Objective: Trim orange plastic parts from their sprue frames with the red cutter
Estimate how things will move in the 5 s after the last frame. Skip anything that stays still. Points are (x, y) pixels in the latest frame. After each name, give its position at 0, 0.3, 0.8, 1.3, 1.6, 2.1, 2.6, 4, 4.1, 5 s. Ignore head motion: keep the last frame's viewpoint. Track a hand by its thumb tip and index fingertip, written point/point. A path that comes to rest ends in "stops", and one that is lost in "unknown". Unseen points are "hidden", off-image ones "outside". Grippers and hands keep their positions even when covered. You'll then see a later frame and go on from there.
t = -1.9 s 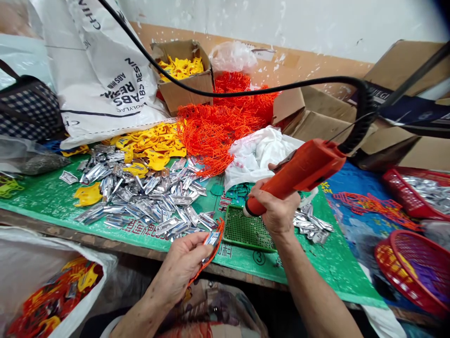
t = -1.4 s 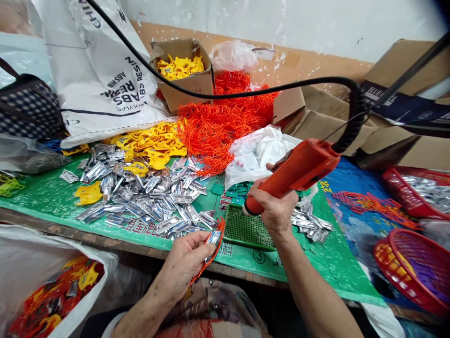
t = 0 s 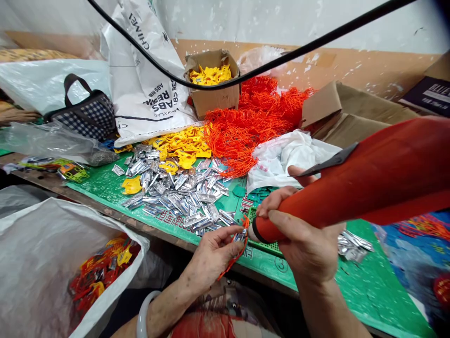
red corded electric screwdriver: (359, 186) (372, 188) (393, 195) (396, 198) (397, 198) (400, 201) (393, 203) (386, 204) (385, 204) (382, 208)
left hand: (250, 243)/(251, 233) (248, 243)/(250, 246) (245, 242)/(242, 245) (249, 246)/(247, 247) (251, 249)/(248, 241) (249, 249)/(245, 252) (250, 250)/(244, 250) (249, 254)/(244, 247) stops
right hand: (270, 212)/(280, 208) (268, 213)/(279, 212) (288, 215)/(302, 205) (283, 217)/(292, 213) (285, 219)/(297, 210) (290, 220)/(304, 206) (286, 222)/(302, 206) (269, 224)/(279, 224) (269, 224)/(278, 227) (268, 224)/(278, 222)

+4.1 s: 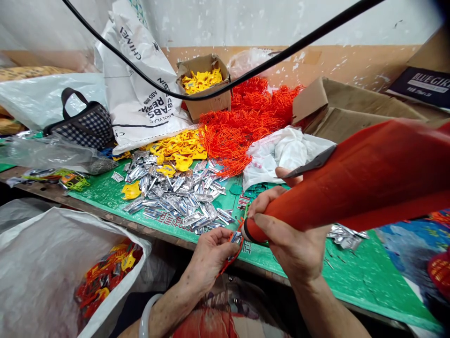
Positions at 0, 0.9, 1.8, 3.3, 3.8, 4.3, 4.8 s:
red corded electric screwdriver: (352, 186) (351, 190) (347, 195) (338, 192) (323, 190) (311, 191) (307, 191)
orange plastic lattice frame with chrome trim: (236, 247) (236, 248) (233, 249) (221, 224) (221, 228) (225, 233) (229, 234)
left hand: (245, 248)/(241, 241) (244, 250)/(240, 242) (241, 247)/(237, 242) (222, 246)/(234, 246) (219, 226)/(219, 227) (227, 228)/(225, 230) (228, 231)/(228, 223)
right hand: (256, 214)/(264, 216) (255, 215)/(265, 212) (254, 220)/(267, 195) (277, 205)/(298, 169) (266, 209)/(273, 202) (258, 210)/(263, 209) (255, 209)/(262, 210)

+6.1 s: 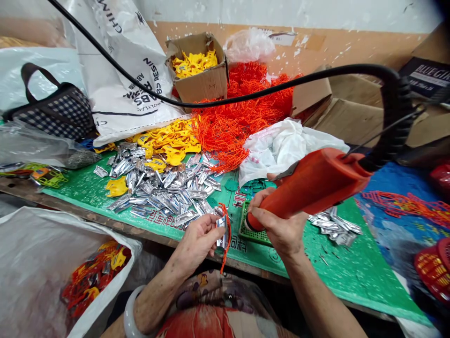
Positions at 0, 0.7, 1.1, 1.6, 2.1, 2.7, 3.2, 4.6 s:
red corded electric screwdriver: (309, 186) (304, 189) (329, 175) (344, 187) (328, 190) (331, 193) (357, 195) (373, 168)
orange plastic lattice frame with chrome trim: (226, 235) (225, 235) (226, 236) (227, 237) (225, 239) (227, 239) (233, 231) (241, 214)
left hand: (227, 228)/(225, 226) (228, 227)/(224, 226) (229, 228)/(224, 232) (235, 229)/(229, 233) (235, 230)/(228, 232) (237, 229)/(233, 236) (239, 219)/(234, 224) (243, 227)/(245, 230)
right hand: (252, 209)/(258, 208) (249, 208)/(257, 208) (264, 197)/(272, 197) (263, 220)/(286, 165) (240, 226)/(251, 214) (240, 228)/(260, 181) (266, 223)/(285, 173) (287, 201)/(305, 160)

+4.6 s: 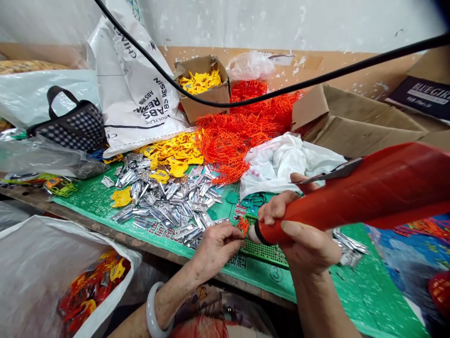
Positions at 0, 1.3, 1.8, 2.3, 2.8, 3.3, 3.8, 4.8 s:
red corded electric screwdriver: (362, 195) (360, 196) (358, 199) (371, 184) (347, 136) stops
orange plastic lattice frame with chrome trim: (241, 229) (241, 229) (239, 231) (231, 243) (194, 230) (184, 236) (194, 228) (211, 226)
small chrome trim piece: hidden hidden hidden hidden hidden (220, 225) (209, 227) (215, 238)
left hand: (243, 242)/(244, 245) (244, 244)/(243, 241) (242, 245)/(243, 247) (229, 257)/(232, 242) (188, 218)/(187, 209) (177, 217)/(186, 222) (184, 213)/(199, 211) (217, 243)/(222, 224)
right hand: (282, 223)/(299, 183) (273, 219)/(293, 179) (275, 222)/(293, 180) (285, 204)/(299, 196) (272, 218)/(311, 199) (227, 229)/(222, 229) (201, 239)/(205, 216) (220, 237)/(224, 234)

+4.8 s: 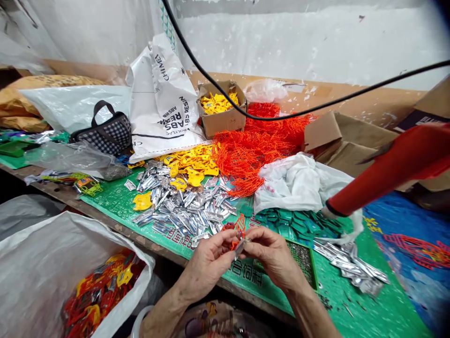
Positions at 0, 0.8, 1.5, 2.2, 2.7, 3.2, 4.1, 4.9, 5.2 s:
orange plastic lattice frame with chrome trim: (236, 236) (258, 244) (261, 247) (253, 241) (260, 239) (265, 244) (264, 246) (270, 251) (269, 254)
small chrome trim piece: (240, 248) (261, 272) (264, 274) hidden hidden hidden hidden hidden hidden
left hand: (242, 253)/(245, 234) (252, 272)/(273, 271) (252, 275)/(274, 279) (244, 267)/(265, 273) (240, 254)/(247, 254) (242, 252)/(252, 256) (248, 256)/(256, 267) (255, 266)/(266, 269) (252, 269)/(263, 276)
right hand: (246, 246)/(247, 244) (266, 274)/(268, 271) (269, 276)/(269, 275) (261, 265)/(256, 251) (266, 263)/(266, 255) (268, 267)/(268, 260) (270, 269)/(267, 264) (266, 273)/(270, 271) (261, 274)/(267, 275)

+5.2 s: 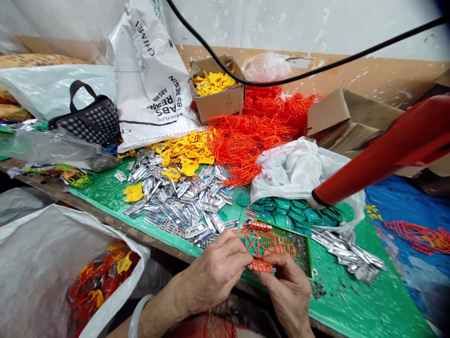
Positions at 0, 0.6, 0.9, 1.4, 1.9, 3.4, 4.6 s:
red corded electric screwdriver: (383, 155) (383, 155) (383, 155) (383, 155) (383, 155) (366, 201) (349, 206)
orange plastic lattice frame with chrome trim: (263, 245) (257, 245) (256, 247) (249, 255) (226, 255) (236, 262) (234, 263)
small chrome trim piece: hidden hidden hidden (255, 272) (230, 243) (242, 245) (238, 246)
left hand: (244, 262)/(255, 269) (240, 262)/(249, 269) (234, 261)/(245, 269) (243, 285)/(252, 296) (237, 256)/(245, 252) (247, 252)/(250, 249) (243, 250)/(242, 249)
right hand: (254, 265)/(261, 265) (255, 264)/(256, 264) (262, 269)/(256, 266) (254, 280)/(252, 274) (353, 220)/(384, 206) (299, 211)/(302, 178) (306, 226)/(304, 183)

